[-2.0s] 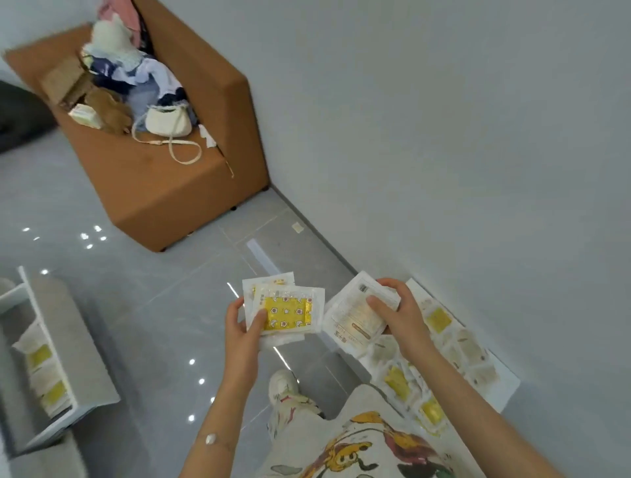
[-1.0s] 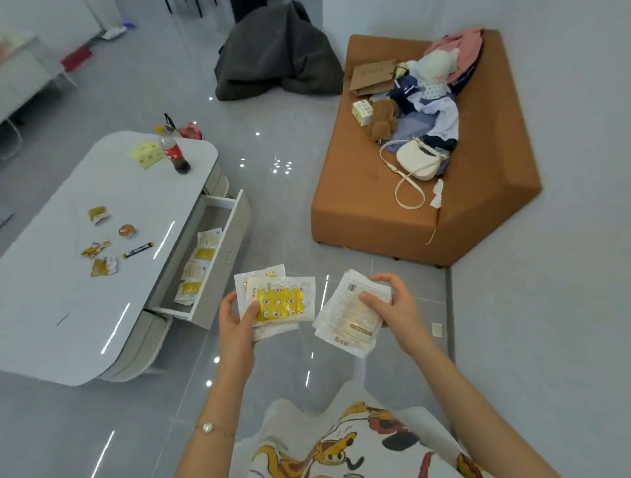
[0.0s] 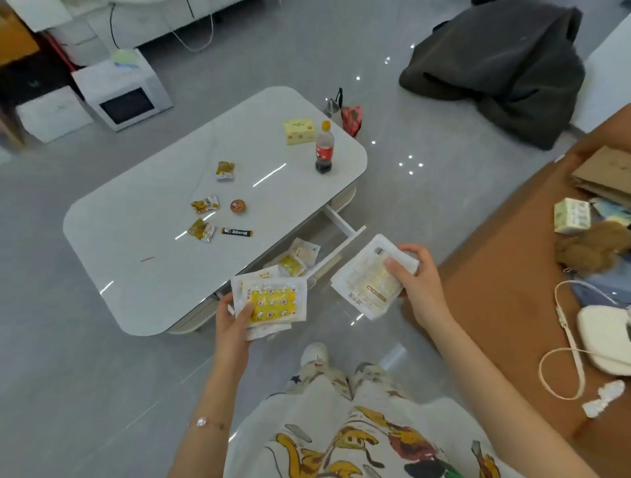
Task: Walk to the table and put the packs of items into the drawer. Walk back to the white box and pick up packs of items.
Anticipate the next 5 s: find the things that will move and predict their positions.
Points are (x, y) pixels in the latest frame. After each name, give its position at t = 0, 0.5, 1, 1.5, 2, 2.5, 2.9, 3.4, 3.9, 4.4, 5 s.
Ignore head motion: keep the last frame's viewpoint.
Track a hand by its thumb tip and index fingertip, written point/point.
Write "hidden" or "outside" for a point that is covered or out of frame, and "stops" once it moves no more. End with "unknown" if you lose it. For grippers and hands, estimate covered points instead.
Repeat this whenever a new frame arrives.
bunch of yellow-faced packs: (271, 302) (261, 294) (264, 306) (262, 295) (263, 294) (263, 294) (263, 294) hidden hidden hidden hidden
bunch of white and beige packs: (374, 276) (317, 225) (285, 263) (280, 262) (285, 272) (285, 272) hidden hidden hidden hidden hidden
left hand: (252, 305)/(241, 292) (244, 281)/(234, 280) (251, 295)/(245, 296) (251, 288)/(243, 282) (241, 251)/(225, 248) (210, 306)/(184, 310) (122, 454)/(97, 466) outside outside outside outside
right hand: (388, 262)/(396, 251) (322, 217)/(324, 207) (288, 255)/(288, 251) (285, 258)/(283, 251) (269, 230)/(260, 214) (225, 280)/(188, 263) (139, 405)/(85, 394) outside outside outside unknown

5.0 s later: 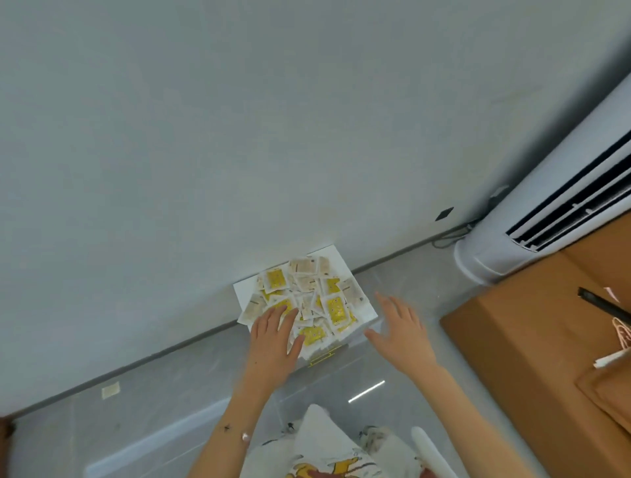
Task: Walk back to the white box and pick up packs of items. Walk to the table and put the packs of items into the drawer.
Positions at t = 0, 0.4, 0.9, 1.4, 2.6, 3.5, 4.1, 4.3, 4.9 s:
bunch of yellow-faced packs: (283, 306) (283, 306) (283, 306) (267, 310) (254, 307) (238, 438) outside outside hidden
bunch of yellow-faced packs: (336, 309) (336, 309) (336, 309) (342, 303) (337, 281) (283, 348) outside outside outside
left hand: (302, 333)/(296, 319) (272, 326)/(265, 318) (260, 318)/(250, 314) (265, 315)/(237, 319) (252, 315)/(240, 315) (245, 440)/(222, 460) outside outside unknown
right hand: (366, 326)/(378, 291) (334, 305)/(340, 282) (337, 301)/(350, 283) (339, 304)/(352, 282) (338, 277)/(347, 269) (276, 342)/(266, 317) outside outside outside

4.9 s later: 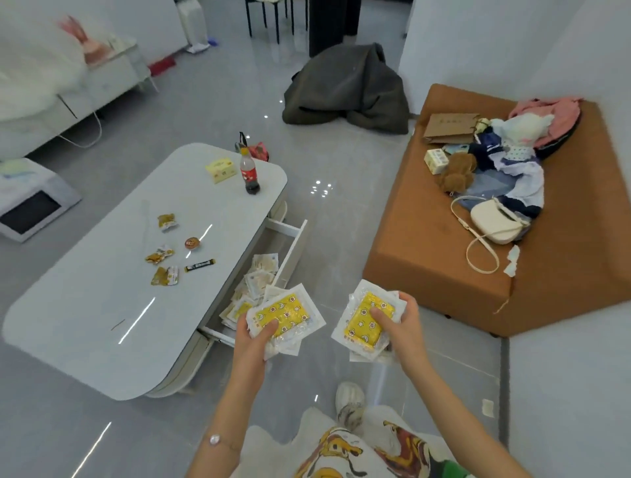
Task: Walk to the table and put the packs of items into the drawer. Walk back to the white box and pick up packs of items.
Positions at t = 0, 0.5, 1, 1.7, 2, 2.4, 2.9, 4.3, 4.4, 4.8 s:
bunch of yellow-faced packs: (285, 317) (271, 267) (236, 231) (249, 295) (251, 295) (251, 291) (251, 291) hidden hidden hidden
bunch of yellow-faced packs: (369, 319) (341, 239) (284, 197) (271, 260) (271, 262) (270, 250) (270, 250) hidden hidden hidden
left hand: (278, 323)/(263, 305) (266, 272)/(251, 269) (235, 235)/(223, 236) (250, 298)/(245, 303) (249, 297)/(241, 306) (238, 270)/(225, 275) (221, 262)/(195, 274) outside outside outside
right hand: (372, 310)/(389, 294) (341, 230)/(349, 218) (283, 191)/(286, 184) (268, 257)/(270, 255) (271, 259)/(268, 254) (258, 233)/(252, 226) (227, 221)/(202, 216) outside outside outside

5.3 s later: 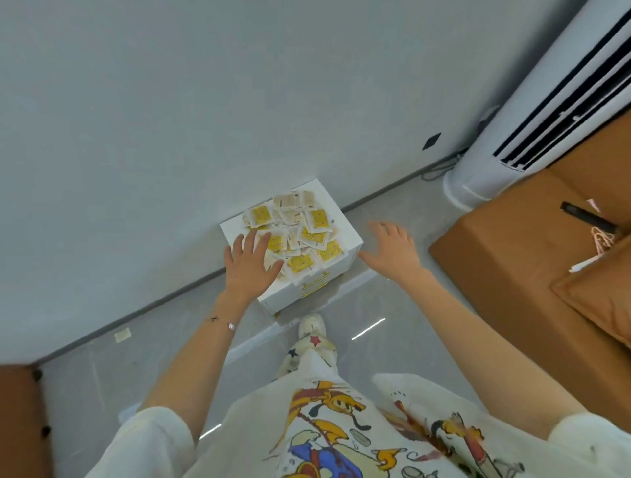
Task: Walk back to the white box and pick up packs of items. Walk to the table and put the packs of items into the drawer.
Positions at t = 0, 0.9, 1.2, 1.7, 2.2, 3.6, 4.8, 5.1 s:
bunch of white and beige packs: (271, 264) (271, 264) (270, 266) (268, 260) (270, 247) (154, 348) outside outside
bunch of yellow-faced packs: (329, 251) (329, 251) (325, 236) (327, 237) (330, 234) (199, 258) outside outside
left hand: (281, 257)/(266, 233) (282, 263)/(262, 259) (278, 271)/(254, 267) (267, 263)/(261, 262) (267, 247)/(258, 249) (150, 357)/(123, 383) outside outside
right hand: (360, 249)/(370, 219) (323, 225)/(330, 214) (312, 224)/(328, 211) (310, 225)/(327, 218) (318, 222)/(322, 220) (195, 255)/(186, 243) outside outside

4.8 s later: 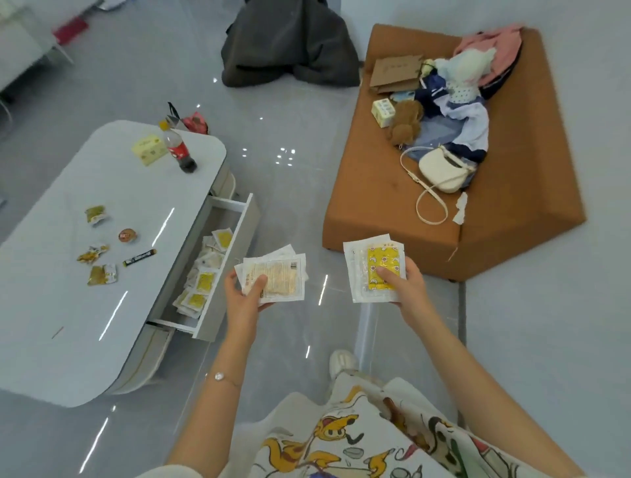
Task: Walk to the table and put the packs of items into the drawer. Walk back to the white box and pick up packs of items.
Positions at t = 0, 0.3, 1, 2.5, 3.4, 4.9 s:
bunch of white and beige packs: (273, 277) (246, 265) (168, 248) (199, 273) (199, 273) hidden
bunch of yellow-faced packs: (376, 268) (343, 220) (223, 182) (212, 242) (212, 242) hidden
left hand: (265, 277)/(246, 268) (236, 269)/(213, 268) (165, 256)/(152, 264) (152, 236)/(139, 250) (115, 229)/(75, 249) outside
right hand: (375, 270)/(383, 259) (343, 221)/(347, 212) (229, 184)/(227, 179) (170, 209)/(160, 201) (135, 194)/(96, 184) outside

